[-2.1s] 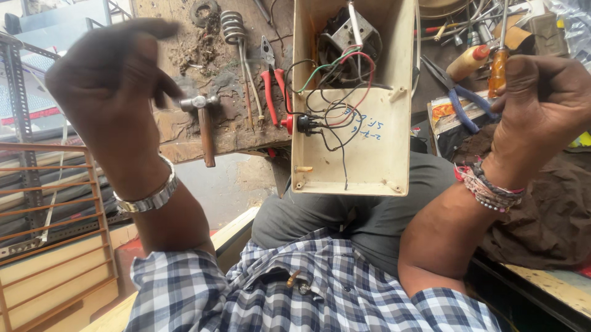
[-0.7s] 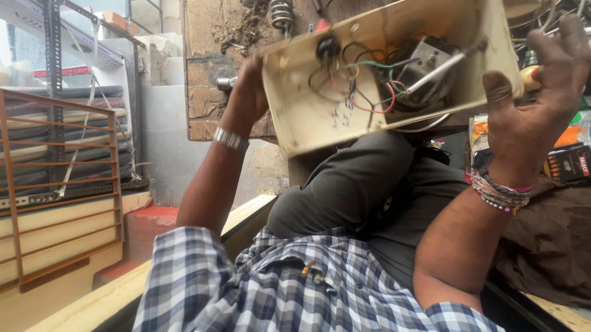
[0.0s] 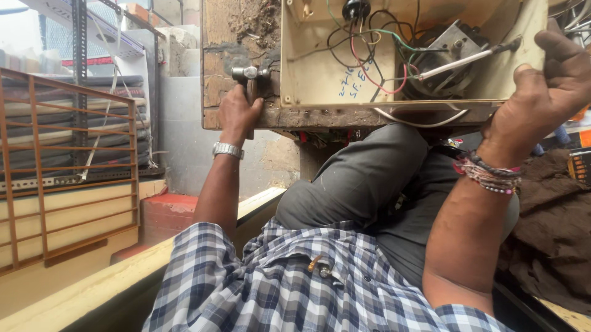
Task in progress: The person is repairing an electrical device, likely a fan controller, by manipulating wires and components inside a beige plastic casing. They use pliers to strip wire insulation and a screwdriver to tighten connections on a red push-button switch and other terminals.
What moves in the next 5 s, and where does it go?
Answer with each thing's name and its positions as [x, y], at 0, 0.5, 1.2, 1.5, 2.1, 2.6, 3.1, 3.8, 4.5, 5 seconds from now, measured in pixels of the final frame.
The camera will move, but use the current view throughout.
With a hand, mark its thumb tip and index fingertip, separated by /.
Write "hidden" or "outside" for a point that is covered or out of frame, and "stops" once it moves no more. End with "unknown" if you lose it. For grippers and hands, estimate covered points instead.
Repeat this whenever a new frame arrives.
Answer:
beige plastic casing with motor and wires: [411, 51] [408, 52] [407, 59] [404, 61] [403, 63] [403, 65] [403, 64] [399, 57] [324, 52] [331, 53]
wooden-handled hammer: [250, 85] [209, 67] [248, 98] stops
screwdriver with black-taped orange handle: hidden hidden hidden hidden hidden hidden hidden hidden [487, 49] [469, 55]
left hand: [260, 102]/[244, 100] [217, 80]/[211, 83] [303, 101]/[291, 92] [329, 111]/[331, 116] [331, 112]/[326, 111] [302, 106]/[296, 95] [345, 114]/[343, 107] [302, 48]/[301, 28] [243, 59]/[252, 42] [250, 57]/[260, 41]
right hand: [524, 69]/[545, 39] [520, 73]/[544, 51] [519, 74]/[537, 53] [519, 75]/[534, 55] [520, 72]/[532, 52] [519, 75]/[534, 55] [517, 74]/[531, 54] [518, 64]/[538, 28] outside [476, 74]/[491, 64]

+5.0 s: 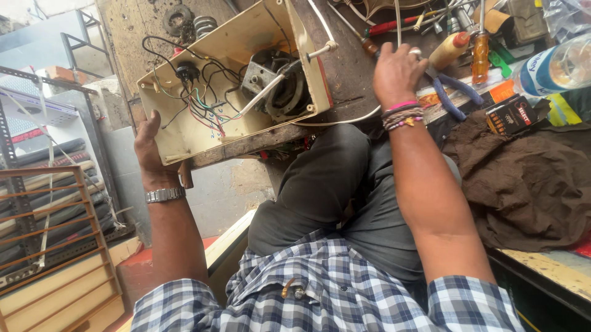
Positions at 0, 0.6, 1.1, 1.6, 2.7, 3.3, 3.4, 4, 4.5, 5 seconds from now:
beige plastic casing with motor and wires: [238, 83] [272, 85] [285, 88] [285, 88] [286, 82] [290, 81] [287, 83] [280, 87] stops
screwdriver with black-taped orange handle: [369, 46] [416, 29] [550, 76] [568, 87] [518, 61] [524, 54] [513, 53] [492, 51] [403, 81] [408, 81]
left hand: [153, 114]/[162, 93] [177, 113]/[171, 93] [352, 137]/[340, 72] [364, 88]/[365, 74] [361, 84]/[343, 84] [345, 95]/[319, 104] [342, 91]/[317, 100] [322, 121]/[326, 95] [325, 120]/[332, 106] [324, 123]/[334, 105]
right hand: [383, 60]/[391, 48] [389, 40]/[418, 17] [529, 84]/[559, 47] [550, 70]/outside [463, 34]/outside [522, 19]/outside [503, 18]/outside [477, 29]/[553, 9] [399, 91]/[405, 76] [491, 73]/[492, 59]

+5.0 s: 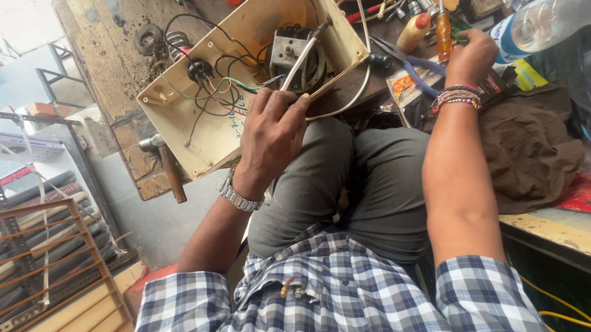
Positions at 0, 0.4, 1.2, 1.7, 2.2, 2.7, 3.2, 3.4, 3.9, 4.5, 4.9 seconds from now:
beige plastic casing with motor and wires: [251, 83] [251, 79] [245, 75] [239, 81] [247, 100] [255, 104] [256, 102] [253, 103] [248, 105] [245, 98] [245, 97]
left hand: [302, 114]/[309, 94] [302, 117]/[309, 96] [299, 115]/[303, 96] [299, 130]/[306, 108] [283, 163]/[285, 150] [200, 117]/[201, 108] [219, 106]/[235, 97] [213, 85]/[219, 88] [304, 76]/[293, 42] [307, 128]/[317, 117] [285, 105]/[291, 94]
right hand: [463, 47]/[463, 33] [472, 24]/[473, 23] outside [325, 4]/[327, 8] [333, 52]/[338, 53] [345, 55]/[350, 57] [350, 53]/[353, 56] [351, 51]/[354, 53] [346, 57]/[359, 43] [332, 86]/[329, 52] [334, 83]/[330, 62]

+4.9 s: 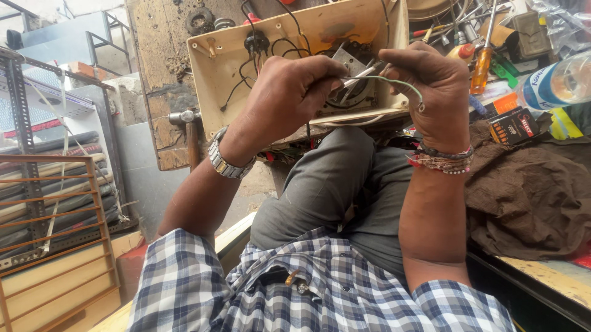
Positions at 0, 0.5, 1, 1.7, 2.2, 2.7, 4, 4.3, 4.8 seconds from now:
left hand: [337, 80]/[345, 72] [348, 64]/[353, 41] [379, 45]/[374, 40] [371, 52]/[361, 53] [375, 62]/[369, 55] [320, 120]/[327, 104] [329, 142]/[338, 130] [329, 143]/[335, 133] [328, 141]/[333, 134]
right hand: [385, 73]/[386, 52] [381, 64]/[383, 51] [391, 51]/[399, 44] [385, 54]/[392, 46] [377, 54]/[380, 46] [372, 69]/[368, 61] [366, 103]/[366, 100] stops

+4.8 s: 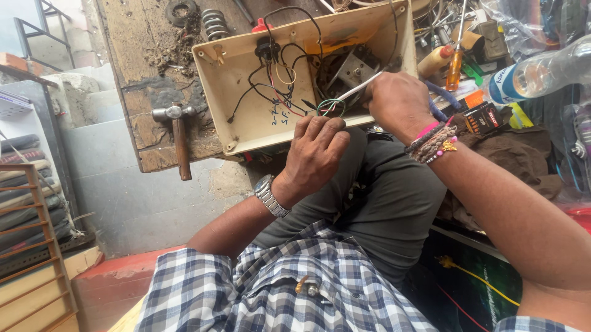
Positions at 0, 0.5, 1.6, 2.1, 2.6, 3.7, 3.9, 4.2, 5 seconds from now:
orange-handled screwdriver: [455, 66] [455, 66] [455, 66] [478, 50] [563, 69] [455, 138] [455, 140] [453, 137] [417, 101]
right hand: [367, 102]/[366, 101] [368, 100]/[376, 99] [471, 67]/[496, 51] [477, 65]/[495, 53] [542, 99]/outside [434, 137]/[498, 126] [435, 141]/[499, 128] [430, 135]/[486, 120] [394, 122]/[425, 69]

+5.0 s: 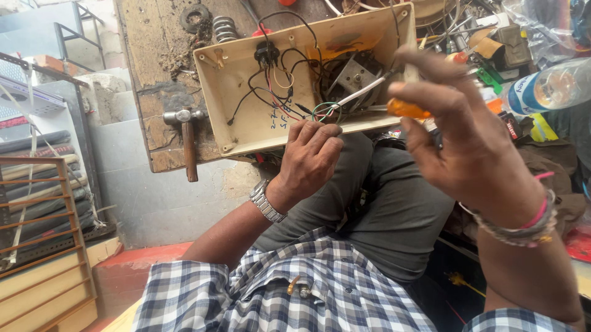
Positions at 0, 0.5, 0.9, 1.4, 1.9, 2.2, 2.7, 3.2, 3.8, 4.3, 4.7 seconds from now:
beige plastic casing with motor and wires: [309, 81] [310, 82] [308, 81] [306, 80] [307, 81] [306, 81] [307, 80] [307, 79] [309, 78] [309, 79] [318, 69]
orange-handled screwdriver: [408, 108] [400, 111] [399, 111] [401, 121] [405, 117] [422, 116] [427, 115] [421, 114] [441, 94] outside [551, 116]
left hand: [336, 146]/[338, 143] [336, 144]/[344, 119] [335, 139]/[348, 109] [334, 139]/[339, 104] [332, 140]/[344, 109] [330, 139]/[343, 111] [331, 143]/[345, 115] [331, 144]/[345, 115] [335, 145]/[349, 123] [337, 133]/[348, 126] [360, 107]/[375, 94]
right hand: [382, 129]/[407, 77] [385, 127]/[395, 76] [390, 120]/[401, 75] [392, 132]/[391, 96] [385, 132]/[402, 83] [397, 124]/[430, 89] [406, 122]/[439, 93] [401, 122]/[431, 89] [422, 102]/[452, 68] [555, 118]/outside [540, 120]/[565, 119]

